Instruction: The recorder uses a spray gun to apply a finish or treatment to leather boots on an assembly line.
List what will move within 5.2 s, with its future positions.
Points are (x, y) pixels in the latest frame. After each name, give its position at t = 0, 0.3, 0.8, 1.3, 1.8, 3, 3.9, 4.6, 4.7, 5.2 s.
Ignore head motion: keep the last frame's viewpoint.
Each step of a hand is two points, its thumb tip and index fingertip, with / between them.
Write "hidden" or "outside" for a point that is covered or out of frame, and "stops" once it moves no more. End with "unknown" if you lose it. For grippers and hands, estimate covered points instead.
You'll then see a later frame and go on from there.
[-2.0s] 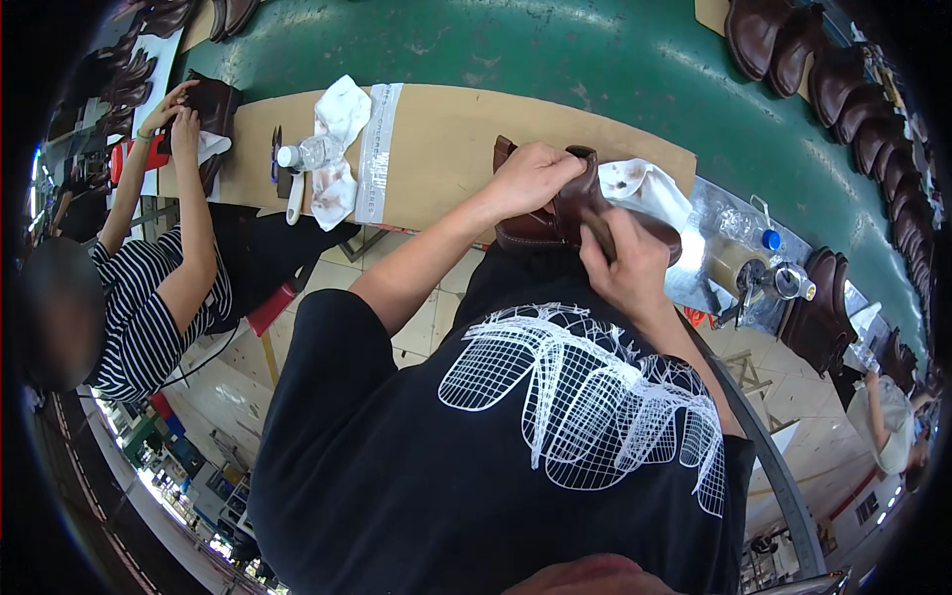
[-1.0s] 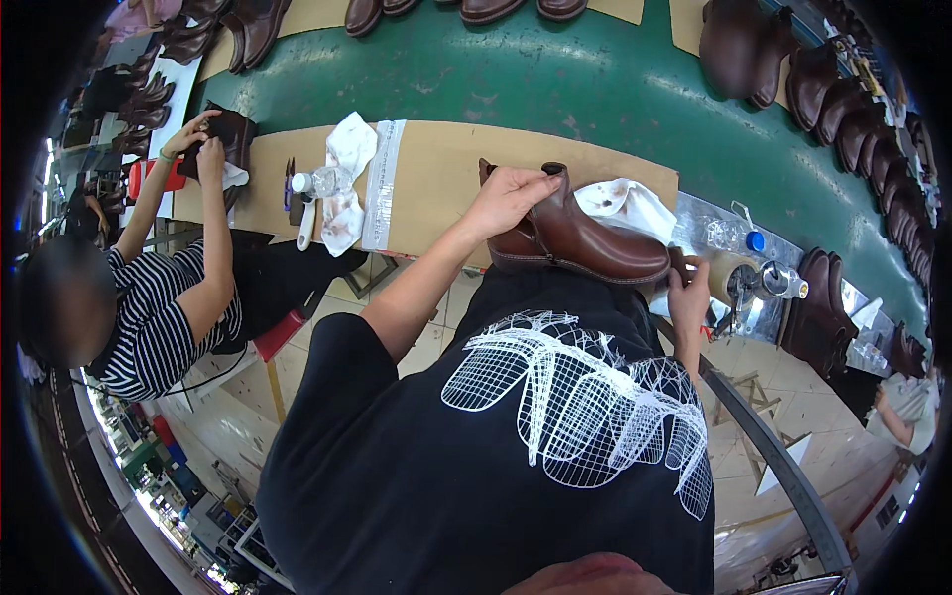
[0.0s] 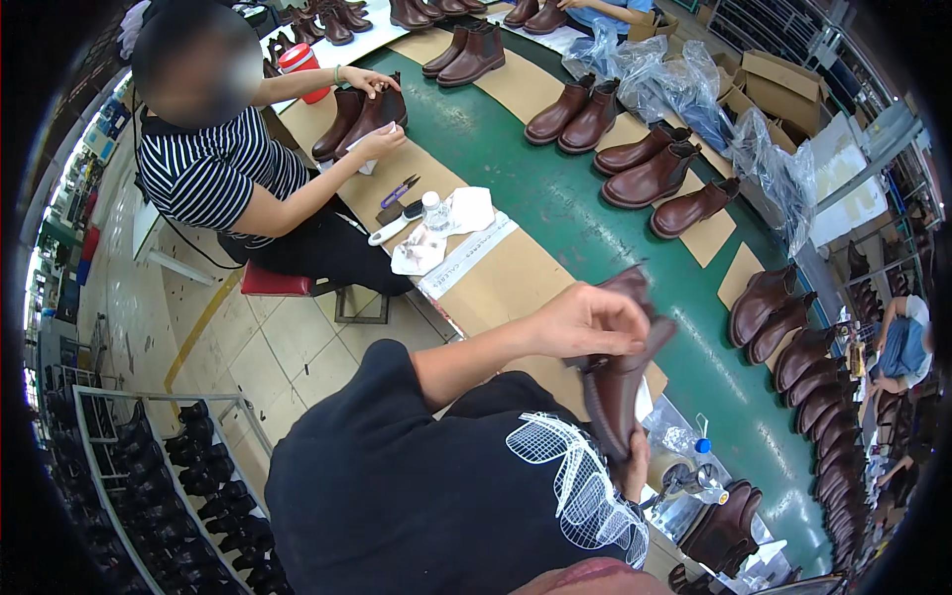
brown leather ankle boot: (619, 372) (713, 350) (659, 370) (645, 373) (637, 367) (644, 335) (650, 319) (639, 323) (640, 324) (645, 308)
metal spray gun with cup: (696, 483) (696, 483) (690, 482) (687, 482) (690, 495) (773, 470) (731, 453) (762, 466) (768, 469) (767, 475)
left hand: (634, 347)/(637, 332) (614, 385)/(636, 357) (621, 418)/(648, 375) (608, 406)/(619, 395) (606, 405)/(612, 394) (612, 387)/(626, 364) (614, 365)/(630, 345) (590, 357)/(616, 345) (589, 358)/(617, 347) (600, 345)/(632, 333)
right hand: (642, 434)/(629, 412) (691, 460)/(685, 428) (667, 497)/(659, 490) (642, 506)/(651, 510) (659, 498)/(658, 503) (729, 507)/(743, 474) (678, 488)/(693, 465) (718, 493)/(723, 472) (732, 493)/(733, 472) (737, 501)/(737, 477)

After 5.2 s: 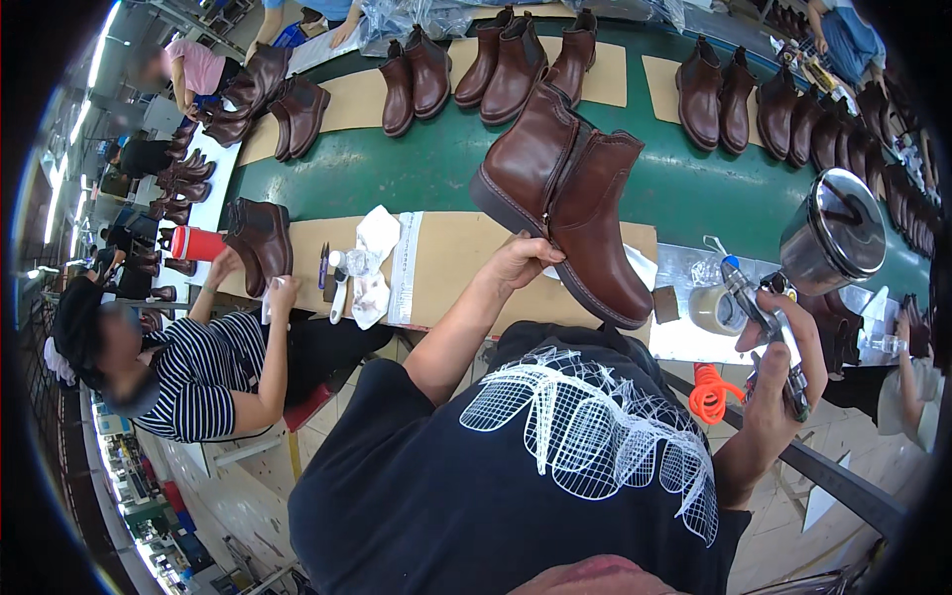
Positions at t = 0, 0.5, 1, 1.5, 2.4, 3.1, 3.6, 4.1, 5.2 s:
brown leather ankle boot: (565, 190) (560, 191) (556, 191) (555, 215) (550, 226) (543, 220) (542, 214) (545, 221) (585, 244)
metal spray gun with cup: (796, 280) (752, 288) (772, 273) (777, 284) (764, 276) (763, 293) (741, 316) (762, 318) (741, 235)
left hand: (550, 256)/(576, 220) (547, 256)/(570, 221) (542, 253)/(564, 218) (517, 230)/(572, 212) (569, 264)/(623, 285) (567, 257)/(620, 286) (592, 255)/(524, 287) (560, 274)/(580, 291) (585, 288)/(608, 314)
right hand: (773, 338)/(764, 300) (722, 352)/(722, 313) (735, 337)/(733, 301) (746, 351)/(740, 314) (732, 350)/(733, 312) (731, 354)/(732, 324) (707, 378)/(714, 344) (724, 381)/(728, 336) (668, 281)/(724, 220)

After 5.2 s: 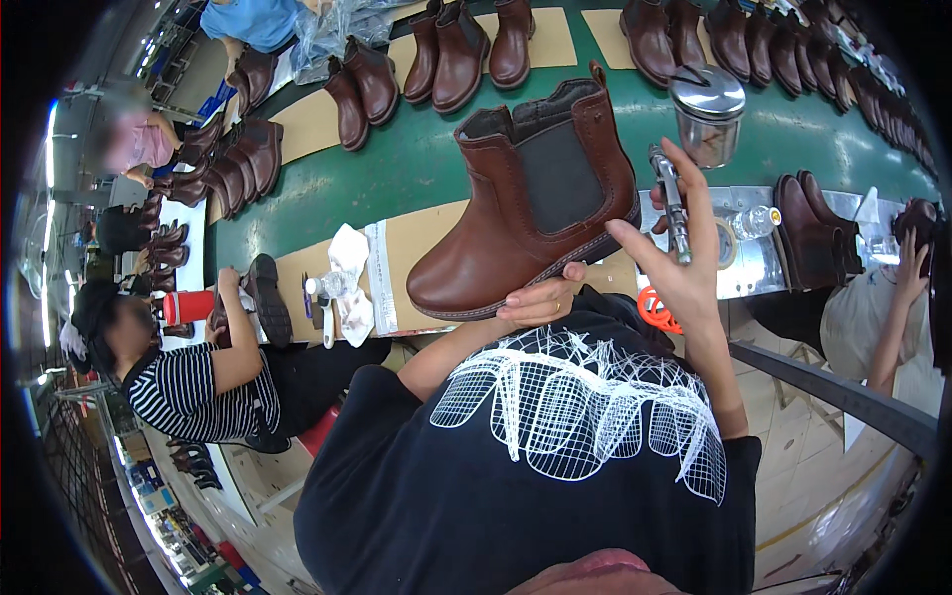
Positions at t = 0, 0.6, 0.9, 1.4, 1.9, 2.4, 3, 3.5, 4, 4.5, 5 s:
brown leather ankle boot: (528, 208) (534, 217) (536, 218) (540, 219) (538, 220) (539, 219) (541, 219) (508, 195) (483, 185) (483, 183) (518, 201)
metal spray gun with cup: (689, 156) (682, 157) (681, 158) (680, 160) (678, 163) (678, 165) (678, 167) (704, 174) (679, 221) (694, 213) (729, 209)
left hand: (542, 253)/(568, 274) (557, 247)/(582, 277) (555, 245)/(583, 276) (558, 246)/(593, 278) (561, 249)/(600, 281) (560, 249)/(596, 280) (560, 252)/(595, 283) (535, 244)/(546, 267) (509, 241)/(518, 236) (512, 235)/(519, 233) (529, 215)/(533, 185)
right hand: (622, 224)/(666, 145) (619, 230)/(661, 150) (619, 234)/(659, 154) (624, 233)/(660, 156) (620, 239)/(658, 161) (621, 238)/(656, 162) (618, 237)/(657, 164) (665, 228)/(677, 182) (665, 294)/(655, 257) (679, 281)/(668, 250) (727, 259)/(711, 238)

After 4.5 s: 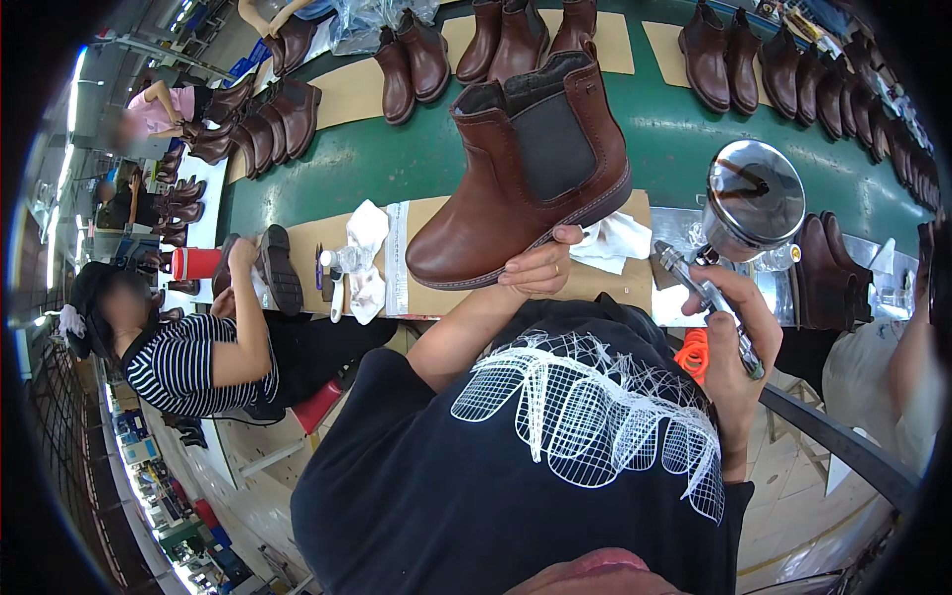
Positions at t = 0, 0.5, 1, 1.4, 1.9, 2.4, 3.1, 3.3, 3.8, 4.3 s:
brown leather ankle boot: (519, 180) (549, 202) (528, 169) (622, 83) (648, 96) (693, 21) (670, 63) stops
metal spray gun with cup: (729, 245) (759, 245) (791, 213) (813, 208) (793, 205) (794, 203) (791, 201) (770, 192) (782, 176) (766, 186)
left hand: (544, 237)/(552, 237) (561, 219)/(568, 189) (536, 177)/(571, 176) (580, 106)/(636, 126) (724, 113)/(705, 75) (704, 33)/outside (658, 127)/(648, 101) (629, 142)/(624, 132) (612, 141)/(612, 136) (599, 128)/(603, 123)
right hand: (706, 310)/(699, 277) (750, 293)/(738, 270) (793, 253)/(766, 239) (825, 235)/(794, 235) (804, 233)/(781, 230) (804, 229)/(780, 226) (800, 225)/(775, 223) (779, 232)/(767, 215) (783, 218)/(772, 204) (768, 237)/(759, 217)

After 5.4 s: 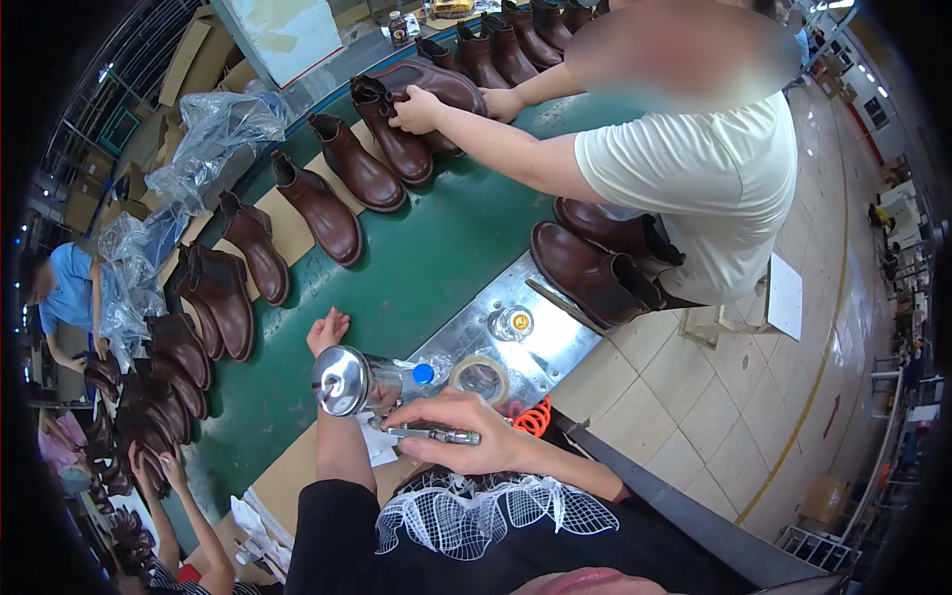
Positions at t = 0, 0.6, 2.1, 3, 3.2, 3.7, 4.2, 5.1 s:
brown leather ankle boot: (320, 211) (320, 211) (320, 211) (281, 212) (285, 207) (409, 144) (350, 210) (343, 313)
metal spray gun with cup: (372, 399) (365, 402) (373, 397) (391, 390) (389, 400) (367, 412) (364, 405) (359, 418)
left hand: (332, 310)/(333, 318) (330, 310)/(330, 309) (320, 275)/(333, 276) (285, 262)/(297, 256) (281, 285)/(296, 270) (339, 233)/(358, 221) (303, 313)/(317, 291) (338, 386)/(336, 371)

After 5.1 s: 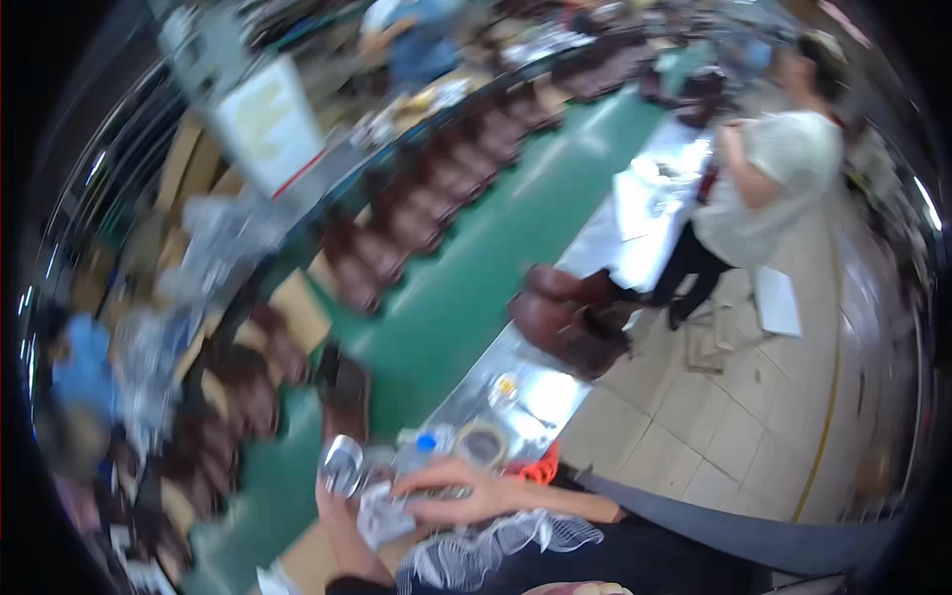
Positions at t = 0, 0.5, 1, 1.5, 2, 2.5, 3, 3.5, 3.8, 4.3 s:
brown leather ankle boot: (345, 402) (283, 304) (303, 304) stops
metal spray gun with cup: (364, 479) (395, 459) (369, 459) (371, 456) (388, 453) (404, 489) (377, 539) (307, 569) (304, 565) (306, 581)
brown leather ankle boot: (283, 345) (283, 345) (283, 345) (265, 333) (227, 365) (230, 519) (279, 526) stops
left hand: (349, 470)/(346, 457) (303, 348)/(308, 344) (305, 347)/(324, 356) (268, 360)/(283, 362) (264, 397)/(267, 388) (255, 520)/(278, 463) (333, 548)/(335, 501) (377, 542)/(320, 524) (378, 545)/(319, 528) (377, 540)/(311, 524)
right hand: (414, 509)/(397, 496) (431, 493)/(408, 482) (417, 492)/(399, 479) (415, 491)/(397, 481) (432, 491)/(411, 475) (433, 538)/(421, 513) (406, 587)/(395, 556) outside/(340, 577) outside/(338, 572) outside

